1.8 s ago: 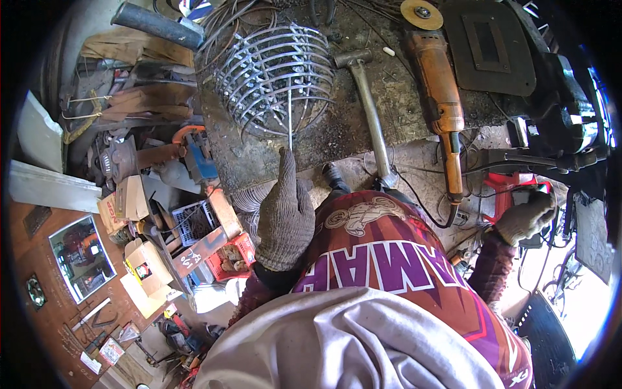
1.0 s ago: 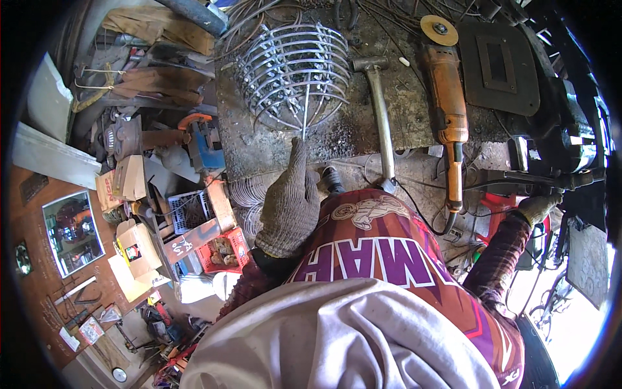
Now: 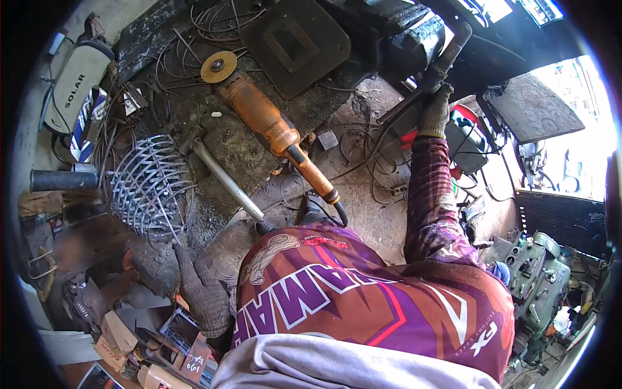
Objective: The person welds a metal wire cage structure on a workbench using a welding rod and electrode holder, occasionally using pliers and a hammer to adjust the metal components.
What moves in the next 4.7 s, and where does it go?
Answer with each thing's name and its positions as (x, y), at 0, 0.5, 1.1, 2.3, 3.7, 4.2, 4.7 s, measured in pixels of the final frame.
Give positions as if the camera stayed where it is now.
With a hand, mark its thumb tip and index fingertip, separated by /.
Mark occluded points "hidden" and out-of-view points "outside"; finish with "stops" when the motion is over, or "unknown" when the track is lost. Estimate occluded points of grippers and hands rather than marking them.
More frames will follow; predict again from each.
welding electrode holder: (444, 60) (453, 63) (493, 63) (193, 187) (176, 175) (193, 176) (197, 173)
left hand: (196, 263)/(177, 246) (206, 257)/(182, 242) (209, 261)/(181, 241) stops
right hand: (450, 88)/(430, 76) (453, 72)/(435, 64) (509, 65)/(500, 58) (290, 173)/(273, 126) (273, 160)/(265, 119) (285, 165)/(267, 128) (286, 172)/(266, 132)

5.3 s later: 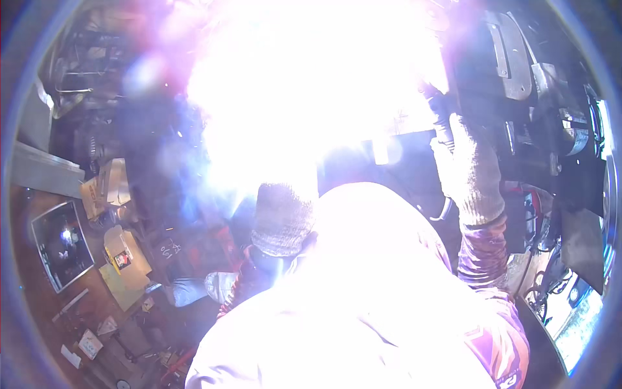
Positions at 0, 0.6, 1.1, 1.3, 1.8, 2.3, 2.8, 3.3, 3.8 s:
welding electrode holder: (424, 86) (419, 84) (416, 86) (416, 86) (436, 75) (418, 83) (417, 89) (435, 77) (423, 80)
thin metal rod: hidden (295, 96) (292, 137) (293, 126) (297, 98) stops
left hand: (306, 161)/(303, 125) (306, 170)/(286, 125) (300, 165)/(287, 120) (301, 166)/(295, 123) (306, 167)/(288, 121) (298, 173)/(287, 127) (302, 180)/(300, 159) (307, 167)/(292, 124) (303, 168)/(292, 125)
right hand: (443, 141)/(453, 113) (440, 141)/(446, 97) (436, 144)/(445, 118) (436, 145)/(446, 117) (448, 133)/(459, 96) (440, 138)/(444, 101) (436, 143)/(446, 117) (445, 136)/(459, 98) (443, 138)/(454, 100)

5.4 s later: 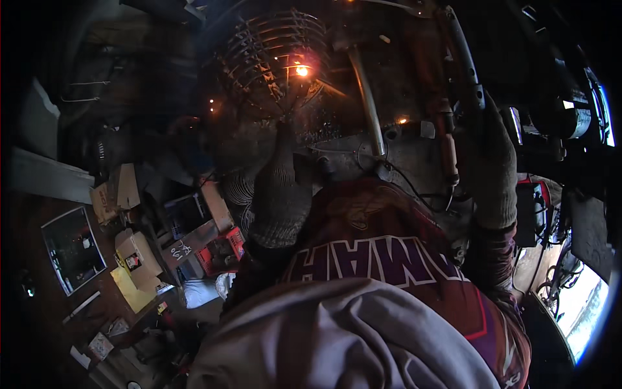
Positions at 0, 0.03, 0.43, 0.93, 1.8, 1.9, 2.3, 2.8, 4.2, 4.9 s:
welding electrode holder: (466, 73) (467, 75) (438, 68) (285, 102) (233, 143) (243, 144) (195, 154) (203, 140) (213, 134) (213, 131)
thin metal rod: (287, 93) (288, 92) (258, 135) (363, 58) (314, 75) (358, 67) (359, 88) (343, 80) (336, 86) (339, 89)
left hand: (298, 163)/(287, 121) (298, 162)/(287, 121) (262, 196)/(252, 155) (341, 198)/(330, 140) (262, 191)/(268, 166) (268, 191)/(272, 162) (227, 179)/(228, 149) (229, 160)/(241, 142) (237, 156)/(239, 135) (238, 153)/(239, 133)
right hand: (462, 126)/(477, 88) (463, 129)/(476, 90) (453, 156)/(451, 89) (338, 207)/(339, 123) (275, 147)/(270, 129) (319, 111)/(308, 97) (397, 113)/(398, 102) (379, 91)/(376, 82) (361, 104)/(356, 93) (370, 108)/(366, 97)

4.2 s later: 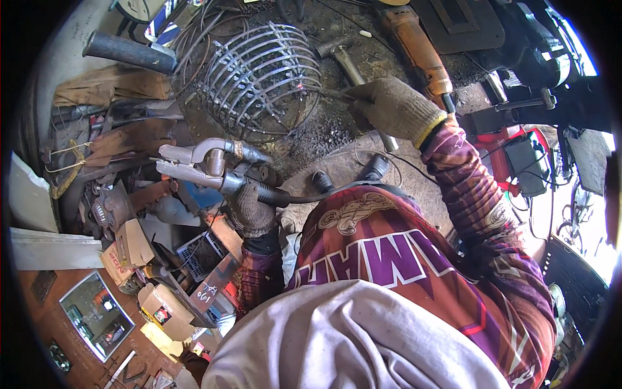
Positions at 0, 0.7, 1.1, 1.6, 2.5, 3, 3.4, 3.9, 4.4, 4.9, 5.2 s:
welding electrode holder: (218, 171) (216, 168) (214, 171) (216, 171) (214, 161) (216, 159) (217, 159) (207, 169) (205, 199) (222, 196) (235, 201)
thin metal rod: (328, 92) (333, 94) (339, 72) (347, 47) stops
metal-handled hammer: (356, 80) (356, 80) (374, 95) (357, 80) (355, 136) (372, 132) (378, 130) (394, 108) (375, 92) stops
left hand: (250, 187)/(244, 166) (249, 184)/(243, 163) (247, 185)/(239, 163) (247, 187)/(237, 164) (244, 182)/(233, 150) (248, 184)/(235, 151) (247, 182)/(235, 151) (239, 187)/(228, 157) (247, 215)/(232, 186) (269, 211)/(248, 173) (292, 217)/(263, 169)
right hand: (361, 105)/(351, 95) (371, 107)/(363, 97) (396, 124)/(388, 104) (365, 82)/(371, 61) (353, 152)/(371, 124) (363, 147)/(375, 122) (364, 147)/(377, 121) (385, 120)/(390, 98) (377, 135)/(382, 95) (388, 112)/(386, 83) (389, 90)/(387, 78)

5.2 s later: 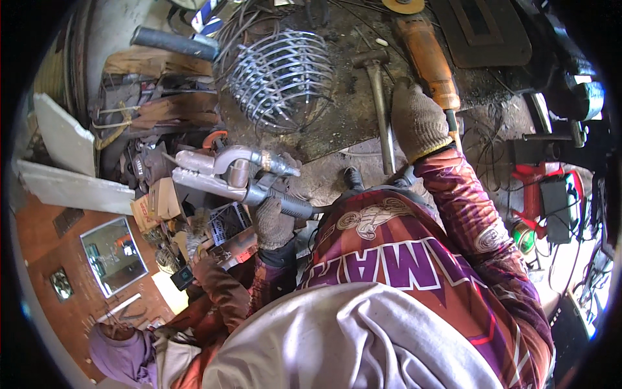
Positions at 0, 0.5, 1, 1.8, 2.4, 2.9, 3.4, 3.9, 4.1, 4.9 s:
welding electrode holder: (237, 181) (271, 158) (251, 162) (231, 159) (221, 179) (229, 152) (252, 128) (239, 135) (241, 137) (234, 141)
thin metal rod: (385, 70) hidden hidden hidden (338, 69) (288, 128) (262, 134) (278, 134) (274, 139) (269, 141)
left hand: (278, 203)/(268, 159) (306, 199)/(297, 163) (288, 187)/(268, 154) (258, 187)/(238, 158) (250, 196)/(237, 170) (253, 177)/(242, 142) (274, 156)/(271, 132) (260, 163)/(250, 130) (263, 160)/(250, 128) (256, 168)/(247, 130)
right hand: (402, 101)/(402, 89) (402, 95)/(402, 94) (426, 105)/(421, 110) (408, 99)/(407, 86) (376, 128)/(375, 119) (334, 171)/(334, 145) (293, 159)/(294, 140) (316, 187)/(311, 154) (312, 198)/(311, 165) (312, 192)/(305, 160)

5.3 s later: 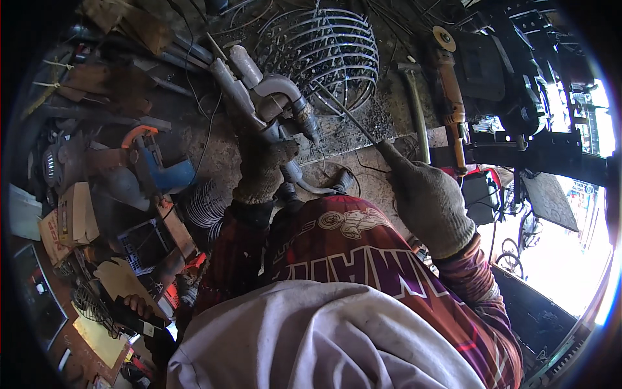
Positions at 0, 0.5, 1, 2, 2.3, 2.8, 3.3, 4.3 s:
thin metal rod: (346, 113) (349, 110) (349, 111) (373, 113) (362, 112) (352, 112) (349, 112) (409, 73)
left hand: (291, 146)/(282, 100) (291, 145)/(282, 102) (281, 138)/(286, 120) (287, 144)/(282, 101) (289, 143)/(283, 99) (284, 151)/(278, 110) (292, 142)/(293, 121) (285, 145)/(278, 107)
right hand: (398, 178)/(386, 144) (401, 164)/(388, 136) (400, 164)/(390, 136) (425, 183)/(415, 153) (416, 178)/(403, 152) (399, 173)/(388, 145) (396, 171)/(387, 141) (410, 114)/(412, 105)

